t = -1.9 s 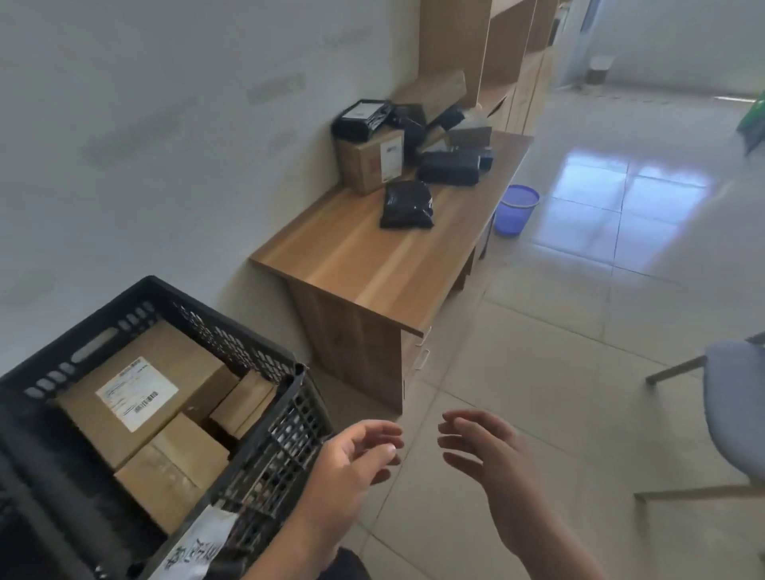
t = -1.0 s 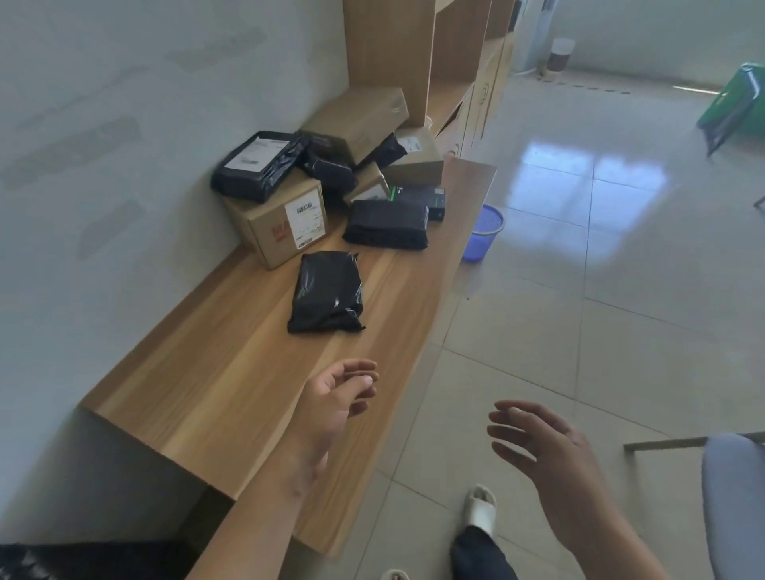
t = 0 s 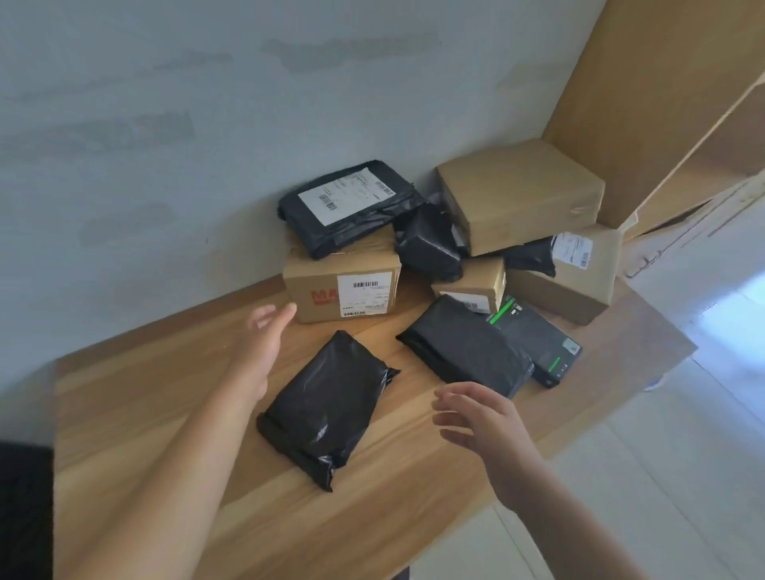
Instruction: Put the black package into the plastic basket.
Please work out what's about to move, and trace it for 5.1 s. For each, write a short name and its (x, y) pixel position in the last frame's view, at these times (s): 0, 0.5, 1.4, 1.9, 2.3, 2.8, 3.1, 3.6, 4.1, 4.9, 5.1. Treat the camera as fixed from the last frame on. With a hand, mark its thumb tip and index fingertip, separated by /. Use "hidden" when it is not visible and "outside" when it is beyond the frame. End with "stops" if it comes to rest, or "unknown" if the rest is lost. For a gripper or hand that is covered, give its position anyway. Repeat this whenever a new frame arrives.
flat black package with white label: (349, 206) (349, 206) (398, 246) (489, 344) (549, 426) outside outside outside hidden hidden hidden
left hand: (293, 300)/(277, 302) (314, 266)/(291, 265) (303, 251)/(262, 271) (439, 386)/(406, 352) (546, 564)/(503, 465) outside outside unknown
right hand: (445, 396)/(433, 396) (359, 242)/(365, 245) (400, 266)/(391, 264) (539, 373)/(509, 343) (621, 472)/(569, 421) outside/(630, 578) outside unknown

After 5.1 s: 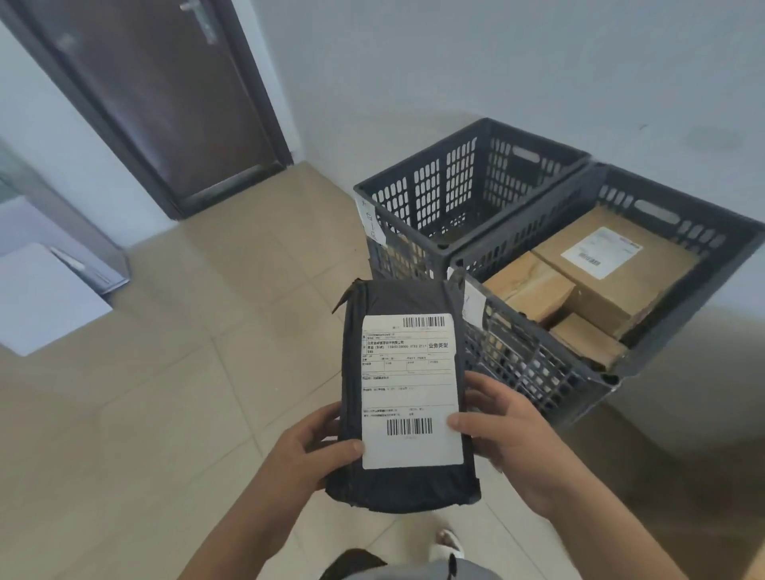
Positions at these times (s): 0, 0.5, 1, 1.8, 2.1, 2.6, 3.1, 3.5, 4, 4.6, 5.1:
flat black package with white label: (404, 393) (393, 279) (364, 200) (451, 189) (460, 241) (457, 233) (453, 250) stops
left hand: (360, 450)/(365, 407) (357, 296)/(367, 293) (347, 207)/(359, 206) (444, 187)/(444, 189) (451, 237)/(453, 242) (478, 231)/(494, 215) (467, 251)/(499, 243) (466, 251)/(494, 241) (472, 201)/(480, 196) (439, 208)/(448, 206) (468, 307)/(478, 312)
right hand: (443, 418)/(443, 379) (427, 313)/(432, 290) (388, 231)/(400, 218) (493, 200)/(529, 204) (501, 199)/(533, 206) (503, 199)/(533, 204) (501, 201)/(535, 208) (502, 202)/(535, 209) (499, 196)/(533, 207) (450, 228)/(466, 230) (470, 369)/(484, 364)

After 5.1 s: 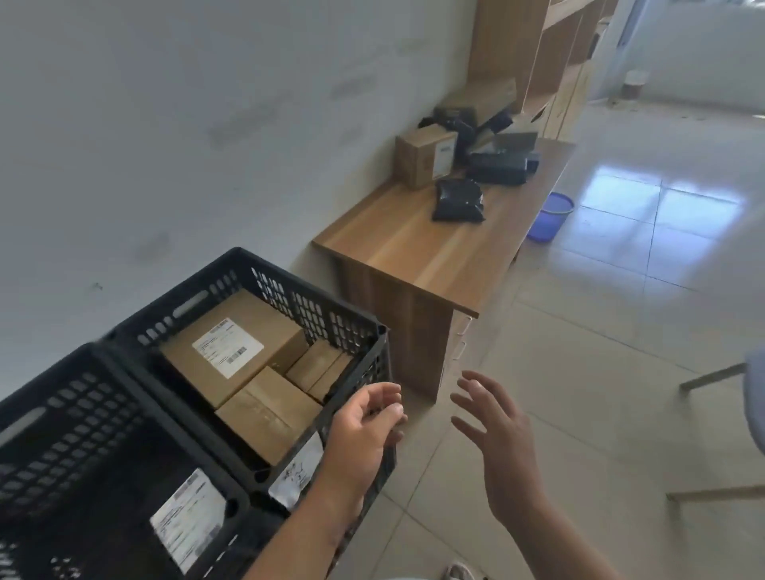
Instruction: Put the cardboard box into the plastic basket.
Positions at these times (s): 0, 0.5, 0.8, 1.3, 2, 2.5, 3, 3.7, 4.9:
cardboard box with red lettering: (426, 157) (426, 157) (426, 157) (426, 157) (426, 157) (426, 157) (425, 153) (496, 151) (521, 183)
left hand: (396, 403)/(402, 391) (541, 334)/(547, 327) (578, 268)/(581, 265) (601, 187)/(604, 184) (519, 158)/(516, 161) (430, 140)/(412, 158) (427, 140)/(413, 155) (523, 132)/(499, 146) (542, 194)/(532, 200)
right hand: (470, 382)/(457, 374) (620, 339)/(604, 334) (654, 267)/(639, 263) (662, 196)/(648, 197) (568, 149)/(561, 151) (467, 129)/(467, 138) (453, 136)/(450, 140) (532, 133)/(521, 130) (551, 171)/(507, 156)

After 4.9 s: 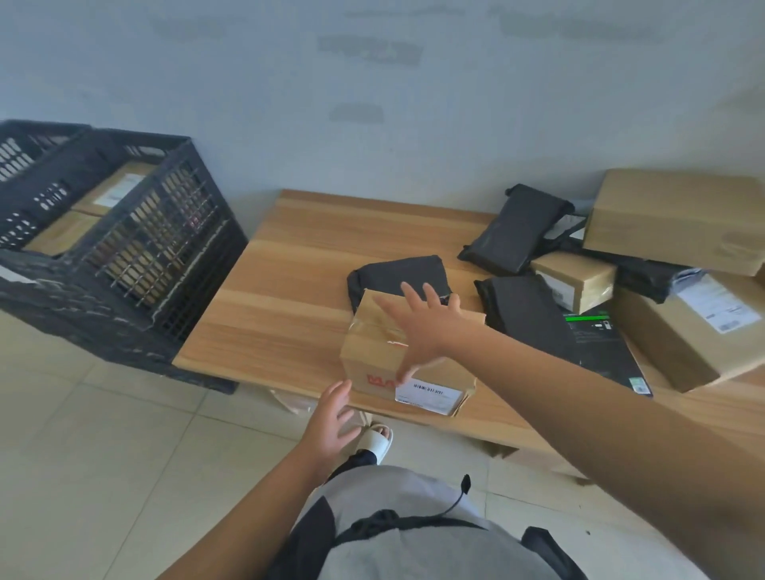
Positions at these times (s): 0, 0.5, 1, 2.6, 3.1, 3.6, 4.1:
cardboard box with red lettering: (410, 355) (417, 328) (478, 264) (61, 430) outside outside outside
left hand: (349, 387)/(349, 379) (329, 361)/(317, 358) (453, 325)/(406, 266) outside unknown
right hand: (393, 385)/(378, 290) (404, 341)/(419, 251) (516, 313)/(537, 289) outside/(4, 414) unknown

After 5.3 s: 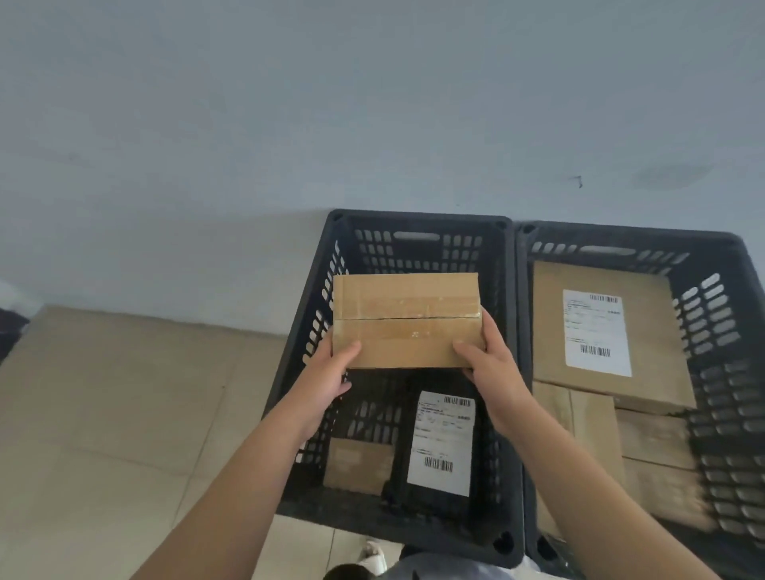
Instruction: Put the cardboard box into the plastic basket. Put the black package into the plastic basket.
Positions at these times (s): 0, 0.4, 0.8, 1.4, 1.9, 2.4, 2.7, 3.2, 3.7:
cardboard box with red lettering: (408, 321) (418, 310) (431, 294) (430, 295) (430, 295) (430, 295) (430, 295) hidden hidden
left hand: (360, 337)/(344, 320) (378, 317)/(374, 302) (388, 307)/(379, 293) (381, 303)/(363, 300) (363, 391)/(375, 385) outside outside outside outside
right hand: (456, 339)/(469, 302) (444, 320)/(476, 293) (446, 315)/(460, 285) (442, 309)/(464, 281) (421, 415)/(427, 400) outside outside outside unknown

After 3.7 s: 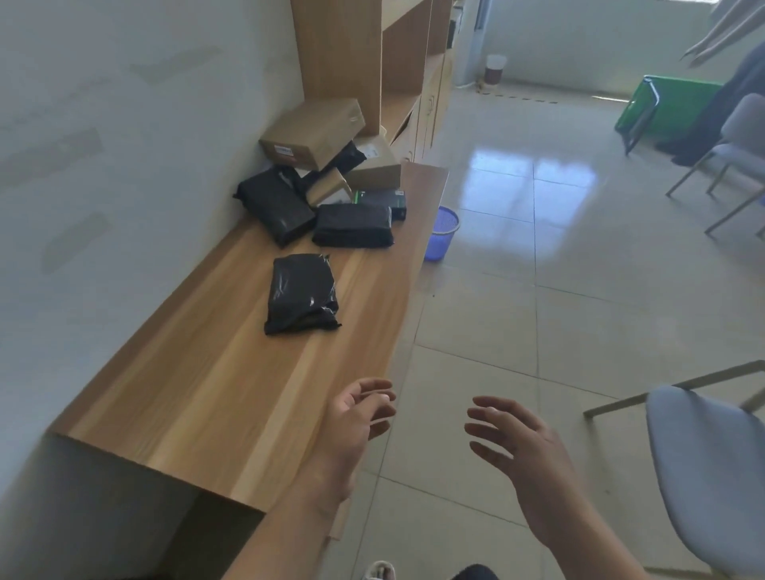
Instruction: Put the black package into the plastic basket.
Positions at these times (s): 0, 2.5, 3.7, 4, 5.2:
glossy crinkled black package: (301, 293) (376, 235) (386, 188) (387, 203) (492, 399)
left hand: (382, 400)/(390, 391) (387, 200)/(391, 196) (438, 145)/(400, 152) (441, 167)/(413, 164) (609, 374)/(607, 408)
right hand: (487, 413)/(472, 407) (405, 169)/(391, 181) (424, 132)/(410, 139) (429, 138)/(412, 146) (548, 310)/(522, 329)

